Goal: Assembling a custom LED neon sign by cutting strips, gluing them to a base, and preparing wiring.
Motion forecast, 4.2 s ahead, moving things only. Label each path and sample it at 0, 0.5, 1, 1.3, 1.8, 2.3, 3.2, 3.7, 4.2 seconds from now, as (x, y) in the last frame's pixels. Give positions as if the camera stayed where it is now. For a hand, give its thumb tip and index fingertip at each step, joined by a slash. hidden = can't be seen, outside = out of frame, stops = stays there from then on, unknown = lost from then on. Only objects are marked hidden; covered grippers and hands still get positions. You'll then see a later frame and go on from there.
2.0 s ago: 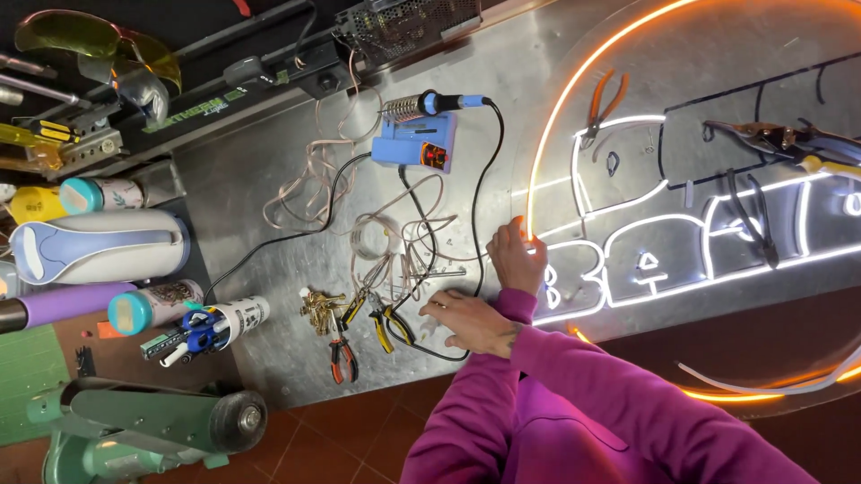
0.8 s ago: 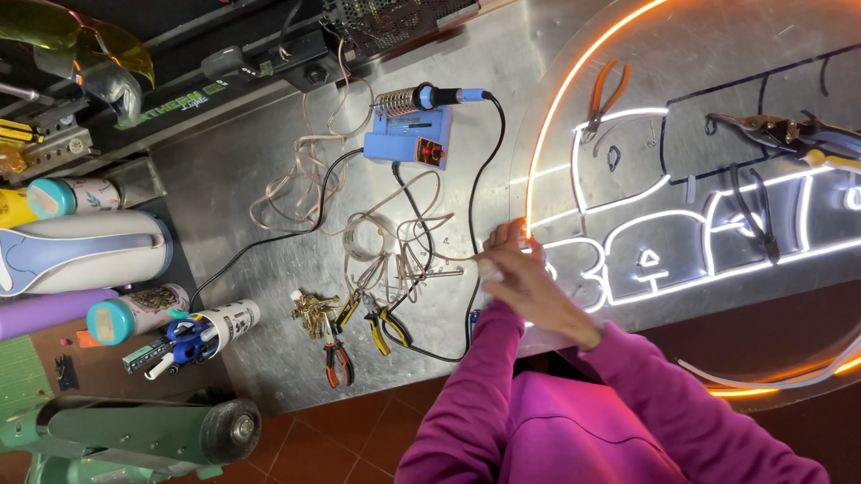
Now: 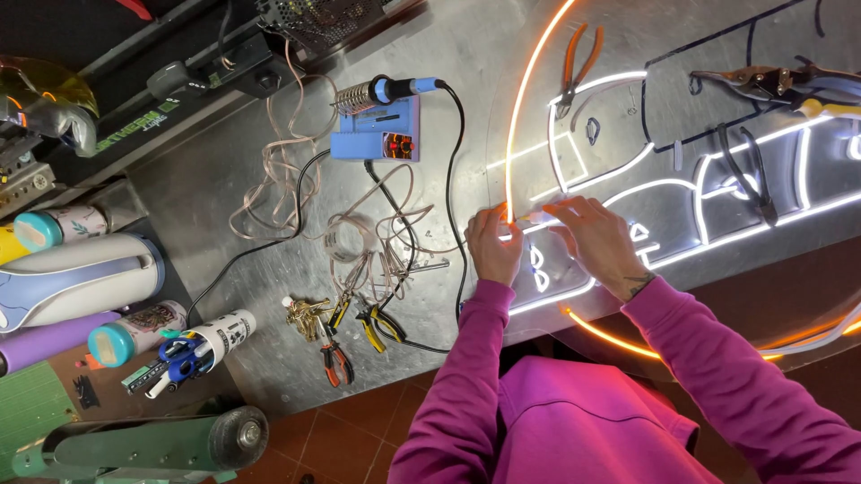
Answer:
small glue bottle with yellow nozzle: (542, 216) (542, 216) (541, 216) (544, 213) (568, 209) (569, 213) (571, 210) (552, 219) (550, 254)
glowing orange LED neon strip arc: (541, 48) (537, 49) (538, 51) (537, 49) (539, 48) (539, 46) (540, 43) (540, 34) (540, 28)
left hand: (514, 227)/(508, 206) (514, 227)/(508, 206) (513, 226)/(508, 205) (513, 226)/(507, 206) (505, 224)/(500, 202) (505, 224)/(499, 201) (508, 221)/(493, 210) (507, 221)/(497, 221) (506, 221)/(498, 222)
right hand: (551, 222)/(547, 208) (548, 228)/(544, 211) (549, 226)/(546, 210) (550, 225)/(546, 207) (569, 220)/(566, 200) (571, 226)/(563, 206) (572, 224)/(567, 202) (549, 233)/(548, 205) (550, 266)/(544, 243)

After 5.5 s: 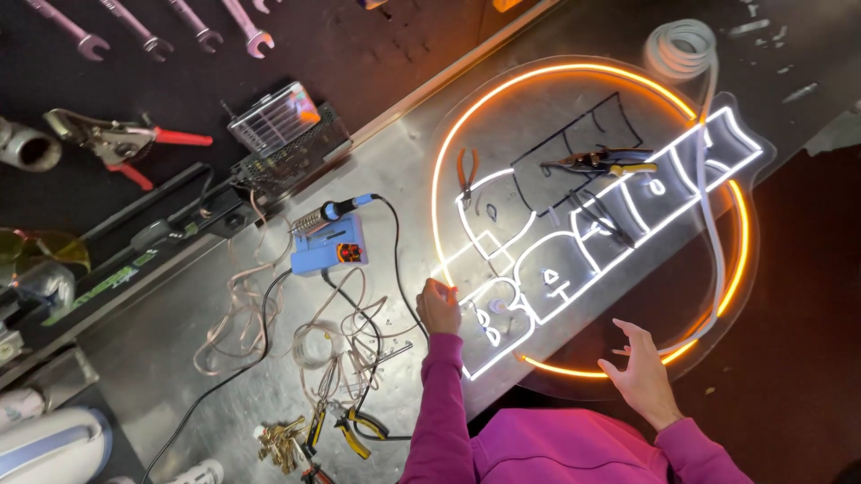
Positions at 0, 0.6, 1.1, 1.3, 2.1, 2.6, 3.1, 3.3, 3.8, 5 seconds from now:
glowing orange LED neon strip arc: (535, 73) (562, 65) (567, 69) (555, 78) (534, 78) (529, 80) (533, 78) (535, 77) (535, 79) (524, 85)
left hand: (453, 291)/(447, 291) (447, 278)/(444, 271) (449, 288)/(450, 278) (448, 301)/(447, 289) (458, 289)/(442, 297) (455, 286)/(442, 295) (459, 285)/(440, 295) (457, 285)/(441, 293) stops
right hand: (603, 364)/(617, 322) (704, 274)/(709, 261) (715, 122)/(719, 101) (698, 129)/(705, 104) (641, 82)/(632, 57) (640, 86)/(628, 61) (659, 95)/(637, 69) (679, 95)/(657, 76) (697, 113)/(685, 91) (633, 85)/(615, 61)

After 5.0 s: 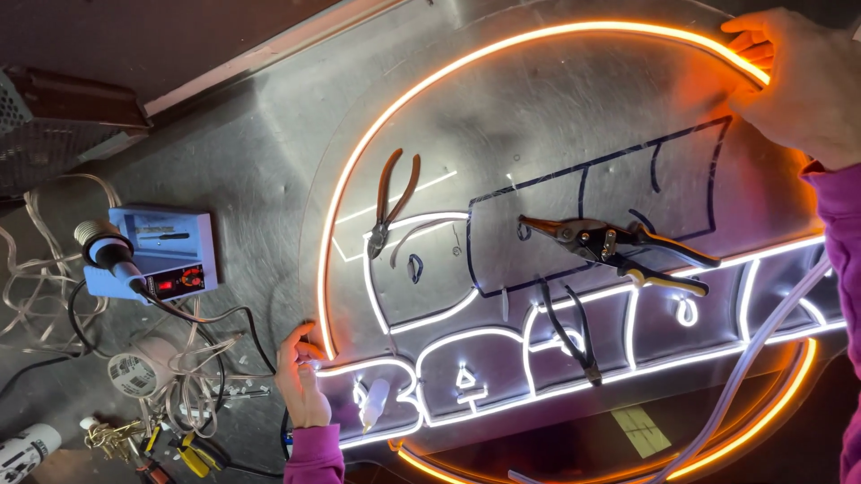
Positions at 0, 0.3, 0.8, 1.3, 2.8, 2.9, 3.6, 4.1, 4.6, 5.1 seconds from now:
small glue bottle with yellow nozzle: (375, 401) (375, 401) (375, 401) (375, 401) (375, 401) (375, 401) (375, 401) (375, 401) (435, 378) (717, 69)
glowing orange LED neon strip arc: (525, 39) (523, 40) (529, 39) (542, 38) (527, 48) (526, 47) (357, 119) (476, 57) (553, 63) (593, 28)
left hand: (302, 367)/(311, 328) (303, 367)/(311, 328) (301, 368)/(310, 330) (304, 366)/(310, 328) (303, 368)/(313, 330) (302, 369)/(312, 329) (281, 378)/(294, 332) (276, 364)/(291, 329) (288, 353)/(280, 329) (517, 81)/(531, 41)
right hand: (744, 91)/(743, 25) (752, 96)/(746, 25) (754, 108)/(753, 44) (711, 90)/(709, 19) (578, 79)/(554, 28) (580, 77)/(554, 27) (548, 177)/(532, 125) (358, 436)/(330, 412) (428, 408)/(412, 368) (709, 92)/(711, 47)

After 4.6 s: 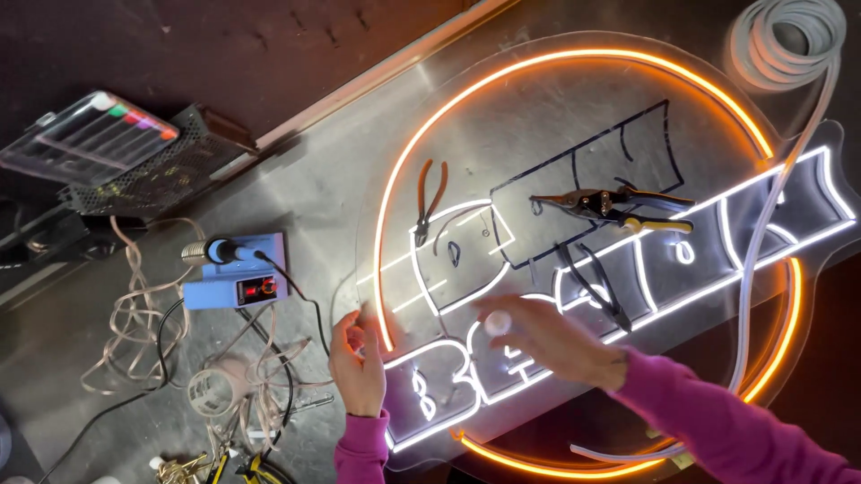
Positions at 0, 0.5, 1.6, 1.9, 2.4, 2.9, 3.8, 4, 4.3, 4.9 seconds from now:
small glue bottle with yellow nozzle: (499, 324) (653, 63) (562, 24) (552, 27) (538, 34) (524, 37) (538, 40) (547, 40) (560, 40) (599, 15)
glowing orange LED neon strip arc: (545, 58) (564, 45) (553, 0) (543, 5) (531, 19) (524, 19) (526, 22) (531, 20) (533, 20) (543, 7)
left hand: (372, 326)/(363, 308) (519, 96)/(524, 68) (527, 47)/(524, 54) (527, 55)/(526, 47) (532, 68)/(527, 49) (532, 65)/(528, 52) (531, 67)/(525, 47) (531, 66)/(527, 50) (531, 65)/(527, 50) (531, 61)/(531, 41)
right hand: (499, 343)/(481, 306) (651, 70)/(643, 44) (572, 15)/(556, 6) (565, 18)/(550, 8) (550, 30)/(535, 16) (545, 34)/(520, 23) (564, 34)/(534, 27) (574, 33)/(544, 26) (583, 35)/(556, 25) (600, 7)/outside

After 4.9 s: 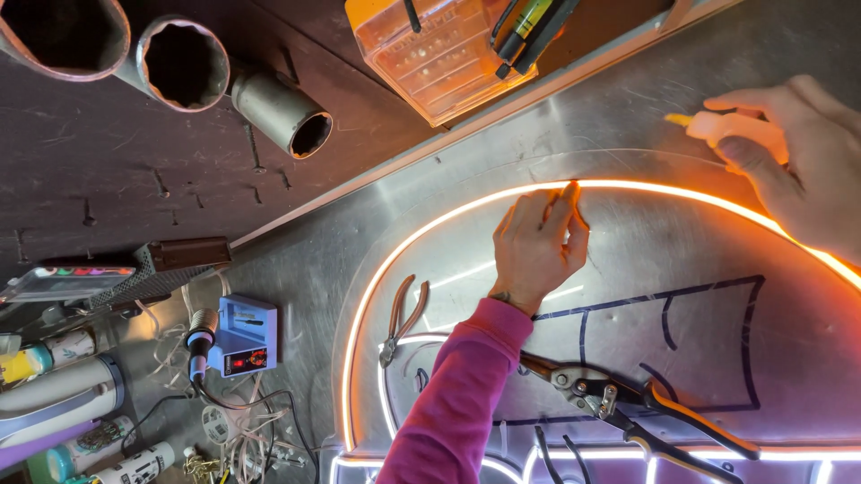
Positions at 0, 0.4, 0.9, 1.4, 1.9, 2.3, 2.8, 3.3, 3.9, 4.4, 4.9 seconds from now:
small glue bottle with yellow nozzle: (735, 132) (847, 73) outside stops
tin snips with yellow and black handles: (600, 397) (600, 397) (600, 397) (600, 397) (600, 397) (600, 397) (600, 397) (600, 397) (629, 409) (673, 309) (637, 219)
glowing orange LED neon strip arc: (568, 184) (571, 177) (574, 173) (571, 170) (567, 170) (562, 171) (578, 175) (608, 184) (605, 188) (589, 183) (581, 179)
left hand: (572, 208)/(575, 183) (569, 206)/(575, 179) (567, 197)/(570, 185) (560, 195)/(560, 182) (558, 195)/(558, 186) (548, 194)/(546, 187) (561, 194)/(562, 182) (564, 203)/(569, 188) (559, 227)/(569, 185) (550, 220)/(552, 169) (556, 218)/(553, 168)
right hand: (724, 139)/(729, 100) (807, 93)/(828, 65) (835, 112)/(824, 84) (622, 176)/(613, 164) (615, 172)/(614, 167) (616, 174)/(606, 168) (599, 174)/(601, 188) (717, 315)/(727, 321) (654, 439)/(662, 368) (722, 323)/(675, 275) (633, 266)/(656, 214)

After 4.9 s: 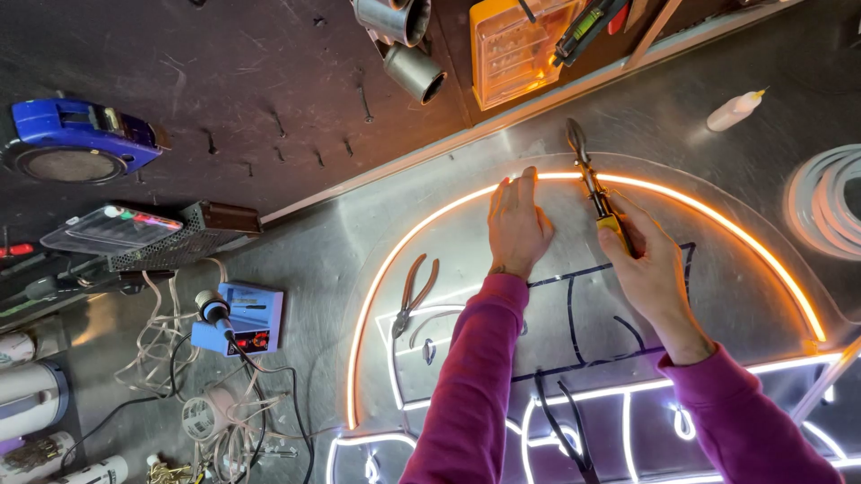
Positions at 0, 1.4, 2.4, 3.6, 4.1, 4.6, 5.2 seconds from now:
tin snips with yellow and black handles: (597, 195) (570, 194) (570, 199) (606, 242) stops
glowing orange LED neon strip arc: (552, 176) (542, 176) (537, 178) (557, 176) (574, 177) (564, 190) (575, 182)
left hand: (532, 209)/(531, 167) (530, 209)/(531, 166) (529, 205)/(530, 190) (521, 222)/(509, 193) (530, 223)/(518, 195) (540, 228)/(532, 189) (534, 194)/(539, 185)
right hand: (595, 234)/(607, 196) (554, 238)/(595, 200) (575, 188)/(579, 175) (722, 474)/(719, 445) outside outside (788, 405)/(807, 382)

